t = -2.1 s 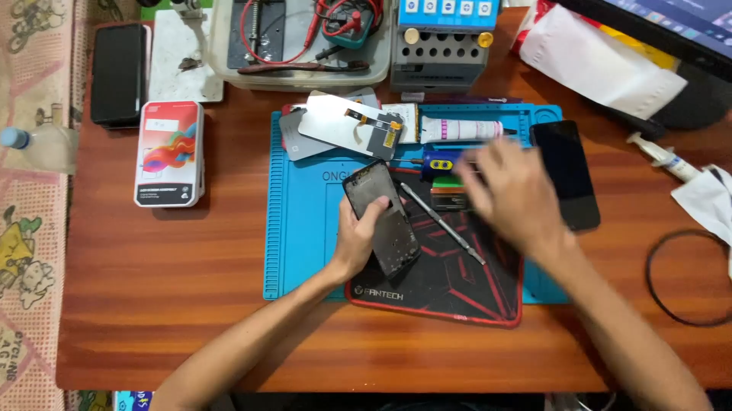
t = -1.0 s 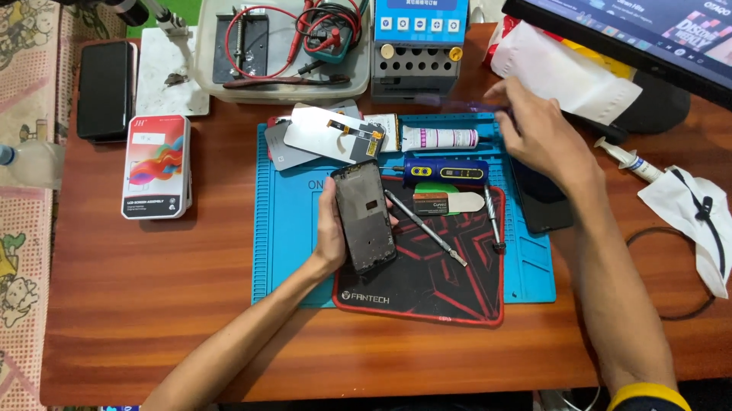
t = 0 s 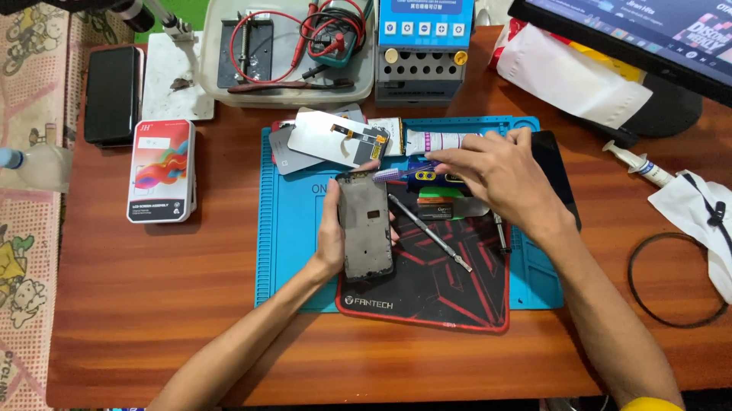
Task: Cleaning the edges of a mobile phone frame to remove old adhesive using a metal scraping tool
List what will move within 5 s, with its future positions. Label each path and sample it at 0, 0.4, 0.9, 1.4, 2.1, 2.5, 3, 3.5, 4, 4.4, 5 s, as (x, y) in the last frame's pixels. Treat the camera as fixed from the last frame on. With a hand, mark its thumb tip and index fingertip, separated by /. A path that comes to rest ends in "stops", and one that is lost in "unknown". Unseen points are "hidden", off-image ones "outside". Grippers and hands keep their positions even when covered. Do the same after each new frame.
phone frame with gray metal plate: (366, 225) (365, 224) (363, 222) (374, 237) (362, 221) (349, 210) (342, 204) (342, 205) (343, 207) (354, 212) (363, 219)
purple toothbrush: (429, 169) (429, 176) (427, 198) (415, 182) (419, 187) (406, 210) (415, 234) (427, 229) (425, 228) (424, 211) (459, 147)
left hand: (326, 181)/(378, 163) (328, 179)/(375, 161) (328, 184)/(373, 169) (333, 179)/(403, 178) (322, 176)/(372, 157) (305, 172)/(373, 186) (290, 172)/(363, 186) (288, 171)/(361, 183) (293, 173)/(356, 157) (304, 176)/(371, 185) (340, 184)/(388, 192)
right hand: (440, 171)/(444, 164) (442, 182)/(445, 182) (432, 200)/(439, 205) (430, 190)/(432, 195) (426, 197)/(424, 199) (413, 215)/(412, 218) (423, 233)/(415, 238) (438, 232)/(424, 229) (436, 230)/(421, 227) (432, 210)/(428, 215) (468, 164)/(463, 155)

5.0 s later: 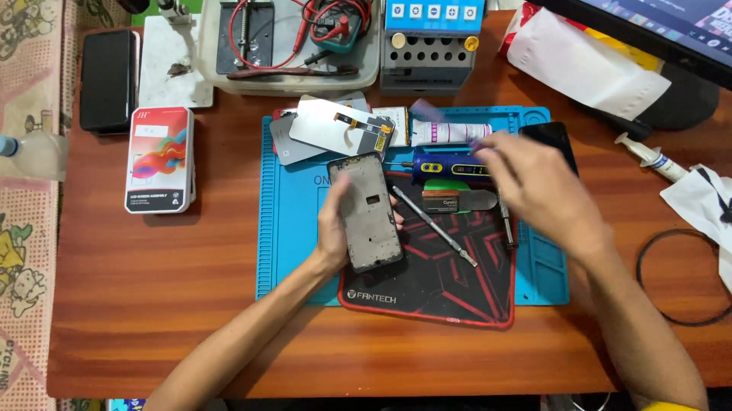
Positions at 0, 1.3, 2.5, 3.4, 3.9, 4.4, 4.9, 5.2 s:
purple toothbrush: (467, 139) (510, 151) stops
metal scraping tool: (435, 225) (432, 225) (456, 267) (451, 266) (439, 268) stops
left hand: (342, 177)/(392, 185) (365, 192)/(385, 165) (382, 194)/(384, 167) (382, 198)/(383, 167) (382, 194)/(382, 172) (385, 196)/(386, 174) (385, 202)/(385, 176) (390, 205)/(395, 178)
right hand: (476, 157)/(471, 148) (434, 240)/(452, 237) (428, 245)/(435, 241) (425, 242)/(428, 240) (414, 245)/(416, 241) (413, 247)/(416, 247) stops

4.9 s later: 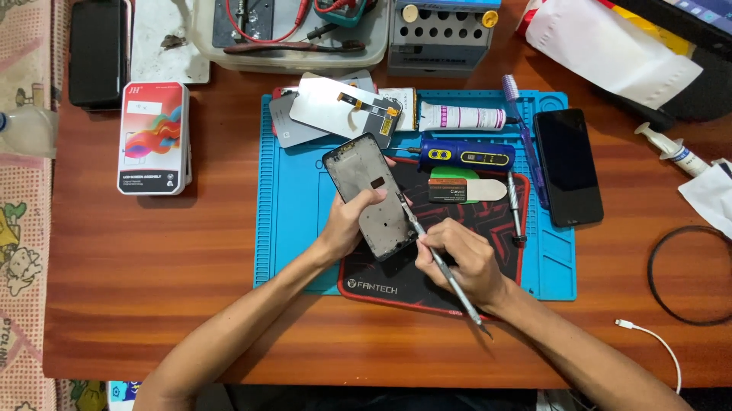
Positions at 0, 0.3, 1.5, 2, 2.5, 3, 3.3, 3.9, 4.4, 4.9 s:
phone frame with gray metal plate: (371, 196) (370, 198) (374, 198) (374, 199) (375, 199) (360, 182) (356, 180) (358, 179) (360, 191) (366, 203)
metal scraping tool: (444, 267) (443, 263) (458, 252) (463, 254) (465, 250) (478, 242) (470, 251) (453, 253) (476, 246) (469, 247)
left hand: (388, 190)/(388, 163) (394, 194)/(399, 165) (386, 194)/(393, 167) (386, 194)/(396, 167) (391, 200)/(399, 167) (376, 191)/(383, 153) (369, 177)/(382, 157) (380, 196)/(378, 164) (404, 205)/(386, 165) (395, 201)/(384, 176)
right hand: (416, 241)/(421, 244) (415, 237)/(421, 240) (430, 220)/(432, 219) (436, 222)/(436, 220) (441, 218)/(432, 217) (448, 215)/(451, 207) (433, 225)/(434, 219) (427, 228)/(422, 222) (451, 212)/(450, 205) (442, 215)/(444, 211)

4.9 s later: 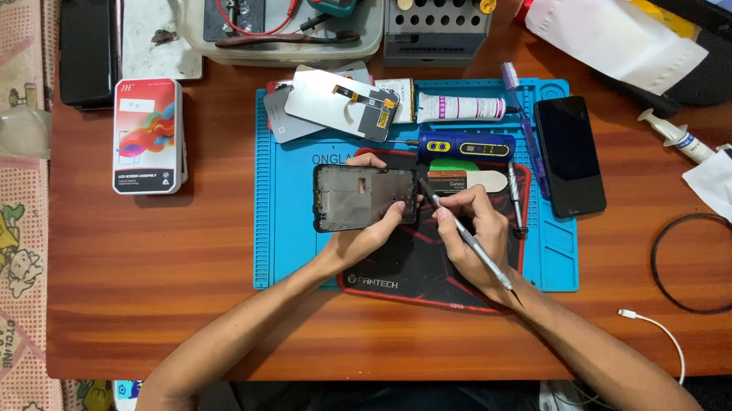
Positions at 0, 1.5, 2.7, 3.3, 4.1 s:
phone frame with gray metal plate: (365, 198) (352, 172) (359, 177) (355, 174) (364, 190)
metal scraping tool: (470, 240) (465, 243) (469, 249) (475, 242) (455, 245)
left hand: (394, 195)/(382, 169) (379, 195)/(404, 168) (375, 205)/(396, 159) (381, 201)/(391, 155) (410, 213)/(377, 153)

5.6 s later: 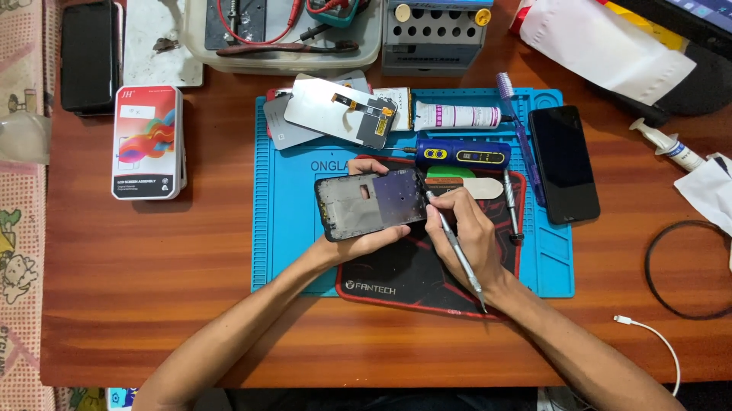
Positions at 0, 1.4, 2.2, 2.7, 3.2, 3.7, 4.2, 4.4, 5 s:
phone frame with gray metal plate: (371, 204) (365, 193) (369, 192) (420, 233) (415, 255) (387, 240) (382, 235) stops
metal scraping tool: (454, 243) (468, 238) (478, 236) (507, 214) (485, 222) (494, 229) (490, 239) (488, 241) (485, 243)
left hand: (406, 227)/(382, 172) (392, 223)/(393, 190) (404, 215)/(375, 149) (420, 229)/(435, 200) (392, 194)/(431, 175) (367, 175)/(430, 182) (367, 168)/(431, 188) (367, 167)/(431, 189) (369, 165)/(425, 220)
right hand: (431, 206)/(434, 205) (431, 204)/(434, 200) (434, 201)/(441, 203) (470, 191)/(493, 204) (437, 198)/(459, 201) (474, 194)/(465, 178) (450, 210)/(449, 205) (446, 208)/(452, 206) (443, 211)/(447, 209)

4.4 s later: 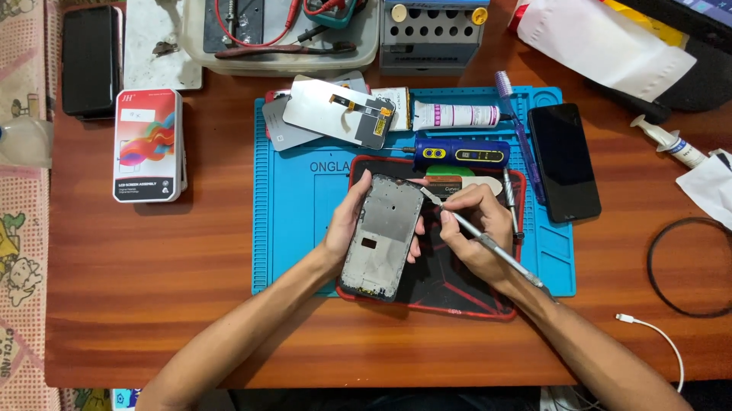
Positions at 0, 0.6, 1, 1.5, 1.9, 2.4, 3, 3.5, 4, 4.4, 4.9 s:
metal scraping tool: (487, 241) (485, 243) (484, 237) (492, 235) (492, 239) (491, 238) (490, 237) (494, 240) (489, 240) (484, 238) (503, 236)
left hand: (365, 169)/(430, 189) (367, 166)/(424, 220) (376, 173)/(424, 225) (380, 172)/(427, 226) (372, 164)/(422, 223) (375, 169)/(423, 222) (376, 170)/(425, 221) (376, 170)/(425, 219) (377, 172)/(426, 221) (380, 172)/(425, 228) (372, 165)/(425, 233)
right hand: (445, 209)/(451, 206) (442, 211)/(446, 210) (438, 212)/(441, 210) (447, 206)/(452, 205) (448, 210)/(455, 209) (445, 212)/(450, 210) (443, 212)/(449, 210) (446, 213)/(453, 212) (443, 213)/(449, 212) (436, 209)/(440, 205) (468, 191)/(471, 192)

